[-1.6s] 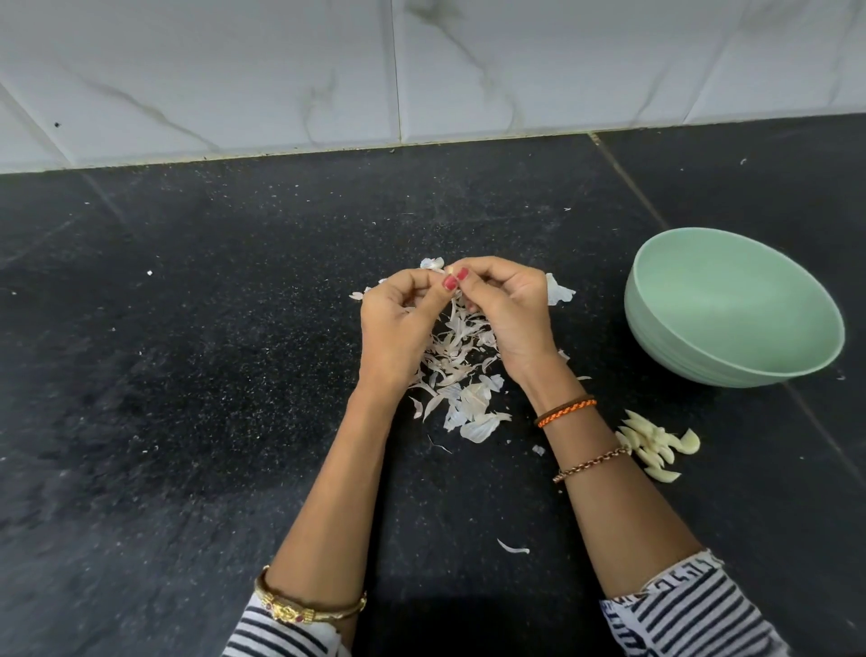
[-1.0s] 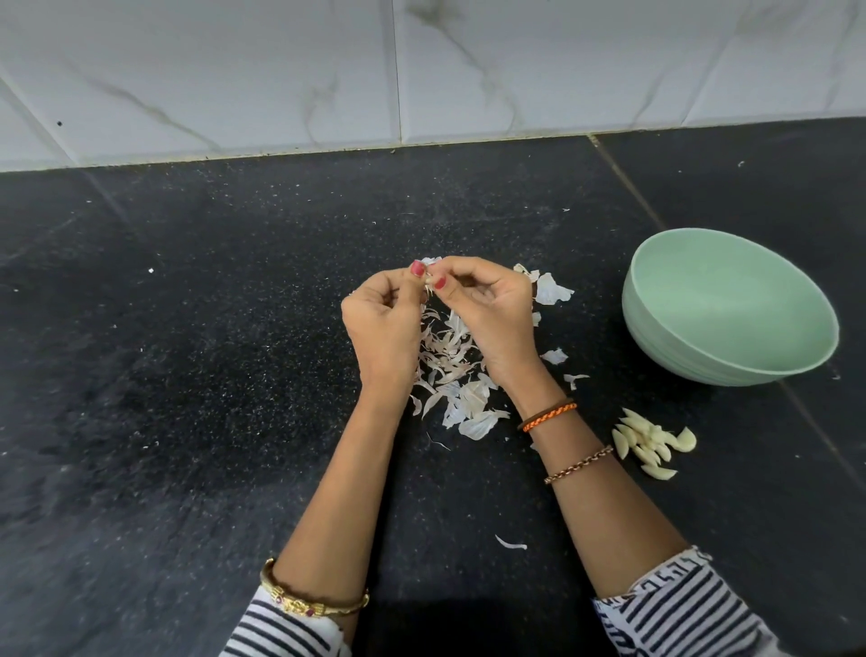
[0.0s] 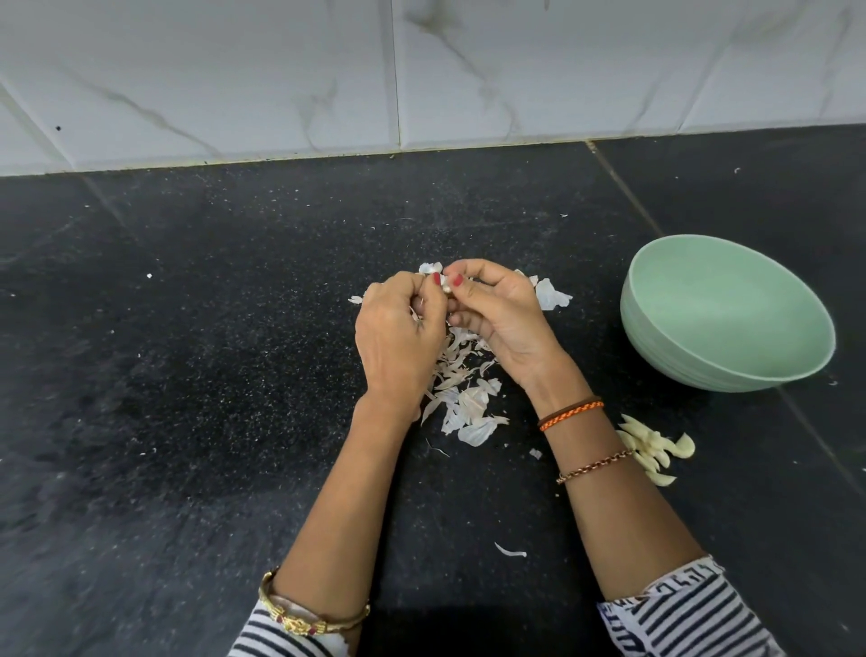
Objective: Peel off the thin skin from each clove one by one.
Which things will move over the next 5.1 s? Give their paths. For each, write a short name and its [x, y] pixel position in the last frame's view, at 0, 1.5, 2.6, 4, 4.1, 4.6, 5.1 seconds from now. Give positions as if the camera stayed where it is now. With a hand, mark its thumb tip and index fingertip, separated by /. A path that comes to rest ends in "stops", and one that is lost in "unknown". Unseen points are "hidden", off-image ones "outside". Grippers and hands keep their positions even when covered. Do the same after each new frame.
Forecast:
left hand: [427, 274]/[427, 306] [435, 281]/[444, 274] [438, 284]/[443, 276] [413, 274]/[423, 264] [419, 274]/[428, 267] [430, 278]/[435, 290] [449, 282]/[459, 301]
right hand: [441, 281]/[439, 275] [445, 291]/[444, 272] [443, 300]/[441, 271] [442, 291]/[438, 265] [439, 287]/[434, 261] [438, 295]/[429, 278] [450, 281]/[446, 285]

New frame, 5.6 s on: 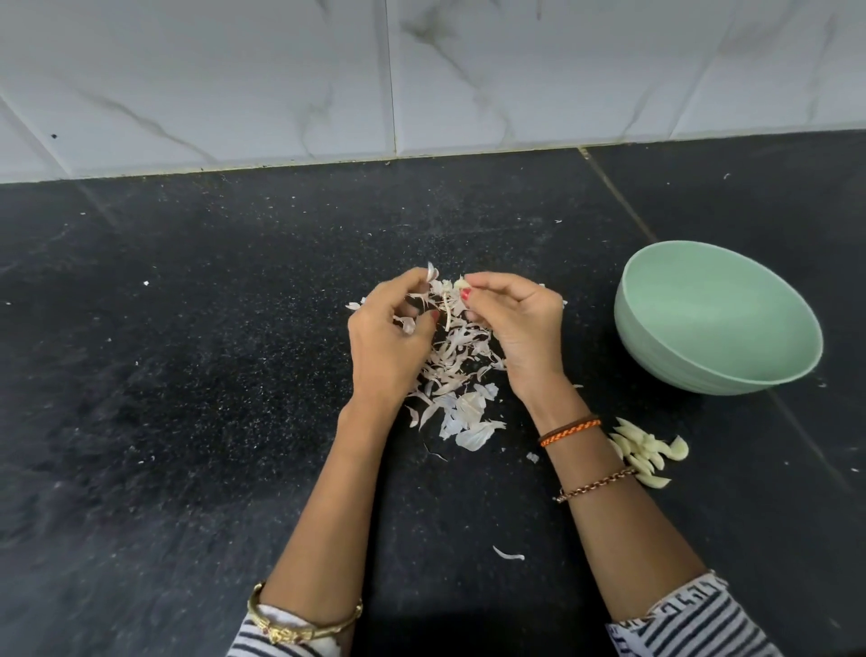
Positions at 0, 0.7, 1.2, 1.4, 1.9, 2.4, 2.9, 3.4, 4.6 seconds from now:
garlic clove: [461, 284] [459, 293] [534, 331] [583, 373] [672, 432] hidden hidden hidden hidden
left hand: [433, 308]/[430, 277] [430, 301]/[419, 281] [446, 309]/[458, 306] [494, 353]/[494, 350] [463, 345]/[474, 328] [442, 347]/[465, 326] [385, 338]/[411, 296] [406, 310]/[404, 285] [366, 299]/[379, 282]
right hand: [463, 295]/[463, 278] [458, 285]/[456, 276] [532, 338]/[527, 312] [593, 376]/[584, 348] [696, 435]/[684, 405] [685, 438]/[661, 401] [515, 331]/[516, 298] [460, 300]/[445, 284] [398, 362]/[407, 339]

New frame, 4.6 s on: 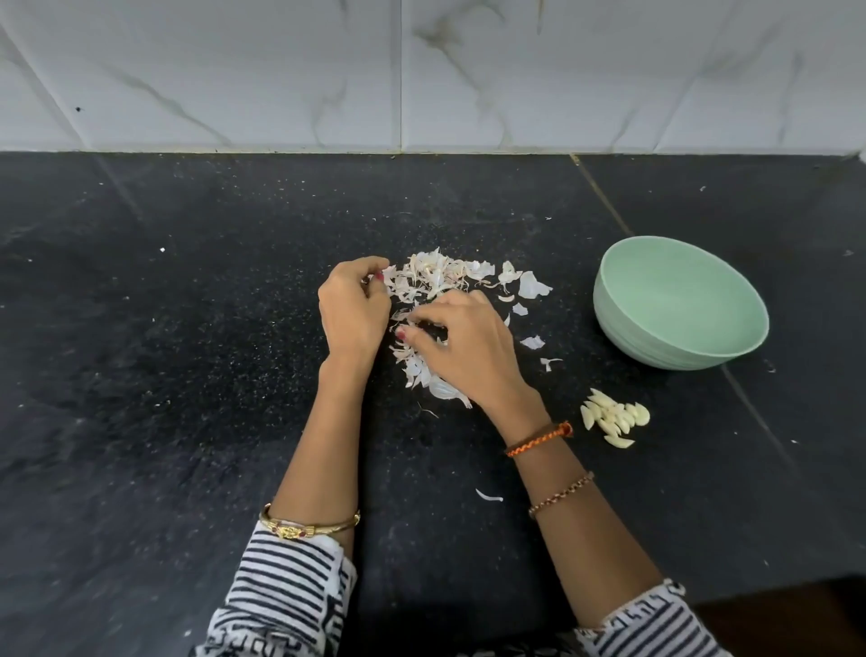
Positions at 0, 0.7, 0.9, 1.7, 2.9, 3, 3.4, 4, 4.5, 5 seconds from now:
left hand: [370, 273]/[383, 259] [390, 274]/[399, 261] [393, 270]/[400, 256] [442, 276]/[452, 274] [450, 284]/[450, 291] [445, 285]/[456, 275] [445, 288]/[457, 284] [446, 283]/[443, 286] [457, 270]/[445, 292] [453, 276]/[453, 285]
right hand: [398, 328]/[406, 310] [403, 327]/[407, 321] [404, 320]/[407, 326] [454, 275]/[453, 268] [462, 281]/[456, 270] [461, 280]/[454, 271] [459, 281]/[456, 278] [449, 287]/[445, 288] [461, 273]/[454, 267] [457, 282]/[453, 272]

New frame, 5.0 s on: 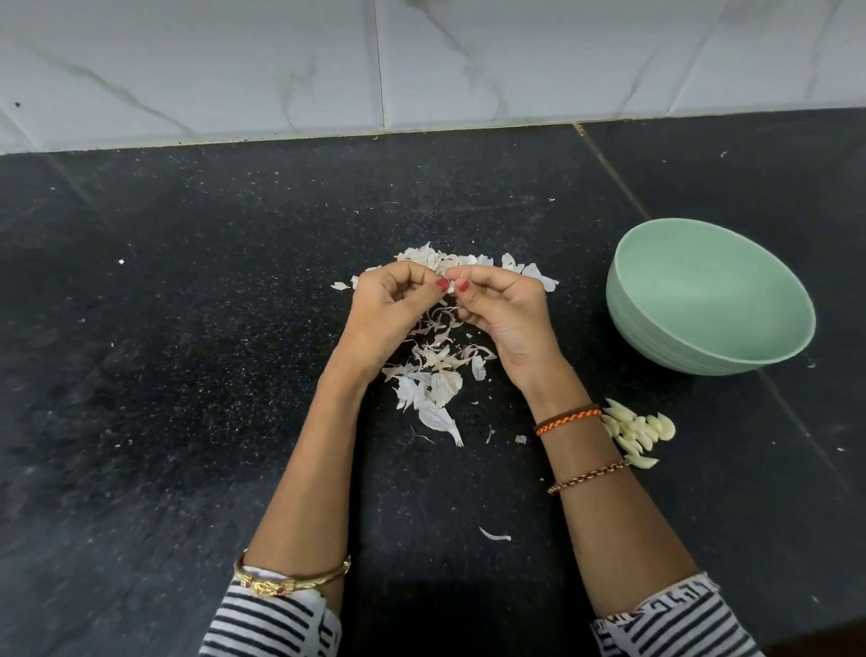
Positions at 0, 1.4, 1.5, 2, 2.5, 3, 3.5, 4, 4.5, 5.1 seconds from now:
garlic clove: [451, 286] [449, 277] [449, 277] [450, 275] [464, 270] [450, 268] [464, 260] [447, 267] stops
left hand: [444, 278]/[444, 290] [441, 278]/[449, 278] [440, 279]/[449, 274] [436, 277]/[449, 280] [419, 269]/[418, 304] [451, 273]/[455, 275] [434, 278]/[429, 288] [441, 267]/[450, 269] stops
right hand: [450, 285]/[444, 274] [458, 276]/[454, 256] [461, 275]/[455, 260] [460, 277]/[455, 267] [462, 278]/[459, 265] [458, 272]/[455, 254] [460, 275]/[452, 268] [452, 277]/[454, 253] [451, 276]/[444, 259] [451, 274]/[447, 264]

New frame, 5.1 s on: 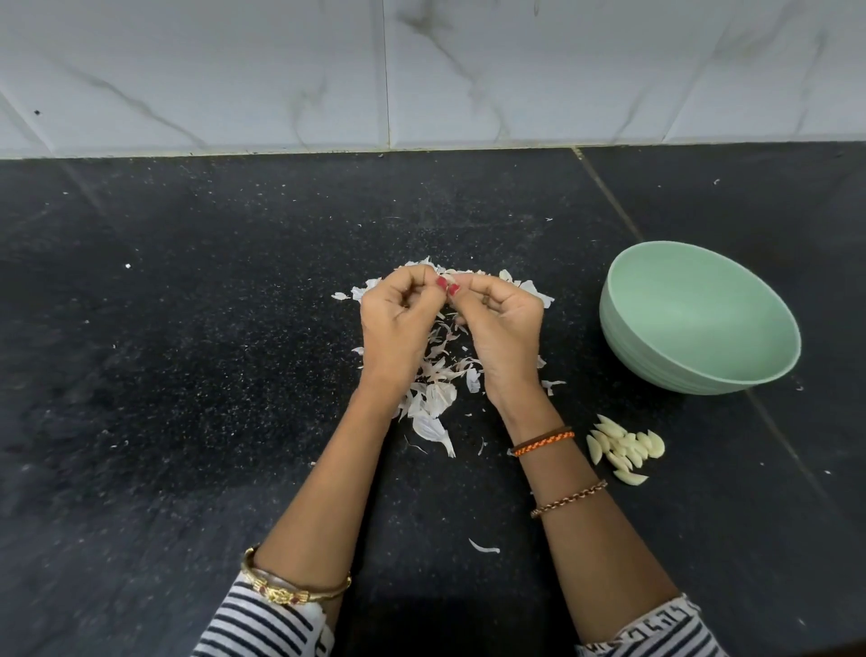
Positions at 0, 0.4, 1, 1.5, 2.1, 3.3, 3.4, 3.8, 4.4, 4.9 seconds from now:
garlic clove: [448, 282] [452, 280] [452, 289] [454, 289] [443, 287] [438, 295] [438, 291] [475, 277] [455, 279] [451, 284]
left hand: [441, 279]/[448, 288] [441, 271]/[440, 273] [442, 280]/[451, 286] [445, 286]/[455, 275] [439, 285]/[445, 263] [434, 299]/[441, 295] [433, 300]/[433, 291] [424, 291]/[439, 290] [445, 281]/[454, 278] [450, 290]/[453, 295]
right hand: [449, 288]/[445, 278] [463, 285]/[454, 272] [459, 292]/[451, 284] [463, 290]/[456, 283] [451, 290]/[444, 277] [442, 292]/[437, 281] [441, 291]/[436, 284] [466, 278]/[455, 276] [456, 281]/[449, 263] [456, 289]/[447, 280]

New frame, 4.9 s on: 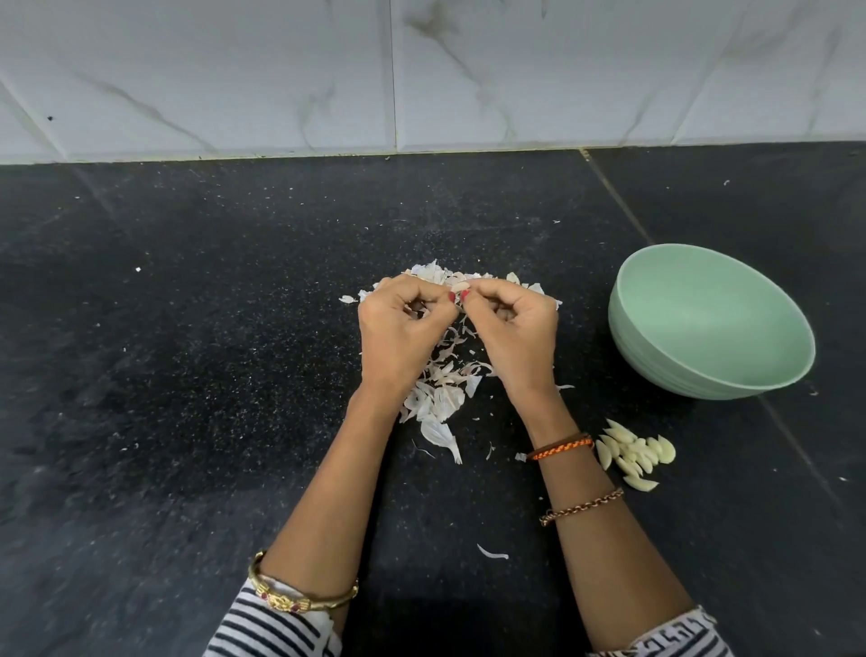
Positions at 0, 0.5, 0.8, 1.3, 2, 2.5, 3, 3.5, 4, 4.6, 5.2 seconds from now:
garlic clove: [459, 287] [469, 292] [458, 287] [476, 297] [461, 294] [475, 292] [469, 293] [466, 302] [467, 289] [469, 297] [477, 288]
left hand: [458, 293]/[461, 299] [459, 294]/[460, 309] [445, 296]/[444, 312] [466, 301]/[468, 311] [452, 295]/[451, 303] [386, 278]/[398, 286] [451, 288]/[461, 275] [458, 305]/[464, 309] [454, 291]/[458, 302] [463, 286]/[470, 297] [442, 292]/[448, 265]
right hand: [463, 293]/[455, 283] [477, 293]/[466, 296] [462, 285]/[468, 273] [475, 282]/[462, 291] [465, 280]/[444, 281] [467, 301]/[472, 285] [462, 303]/[474, 288] [464, 300]/[462, 288] [468, 294]/[466, 286] [459, 299]/[466, 281] [478, 291]/[474, 277]

